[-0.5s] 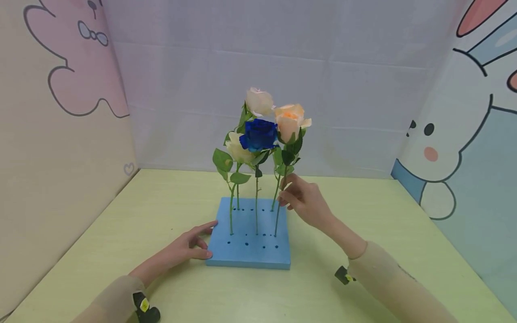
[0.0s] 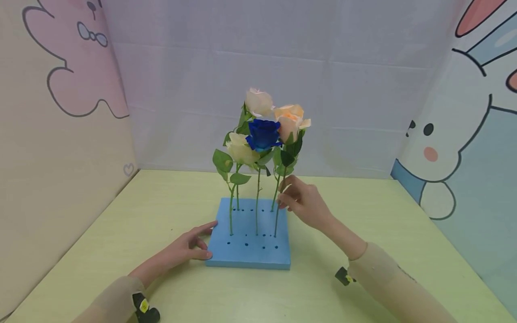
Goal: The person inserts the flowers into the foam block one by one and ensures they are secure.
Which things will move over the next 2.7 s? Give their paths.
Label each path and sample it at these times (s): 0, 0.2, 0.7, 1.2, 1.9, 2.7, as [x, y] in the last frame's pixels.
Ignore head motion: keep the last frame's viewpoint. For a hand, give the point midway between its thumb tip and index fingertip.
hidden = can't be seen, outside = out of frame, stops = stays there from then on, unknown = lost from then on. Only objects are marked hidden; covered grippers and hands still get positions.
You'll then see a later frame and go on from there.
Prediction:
right hand: [278, 194] [277, 198] [277, 201] stops

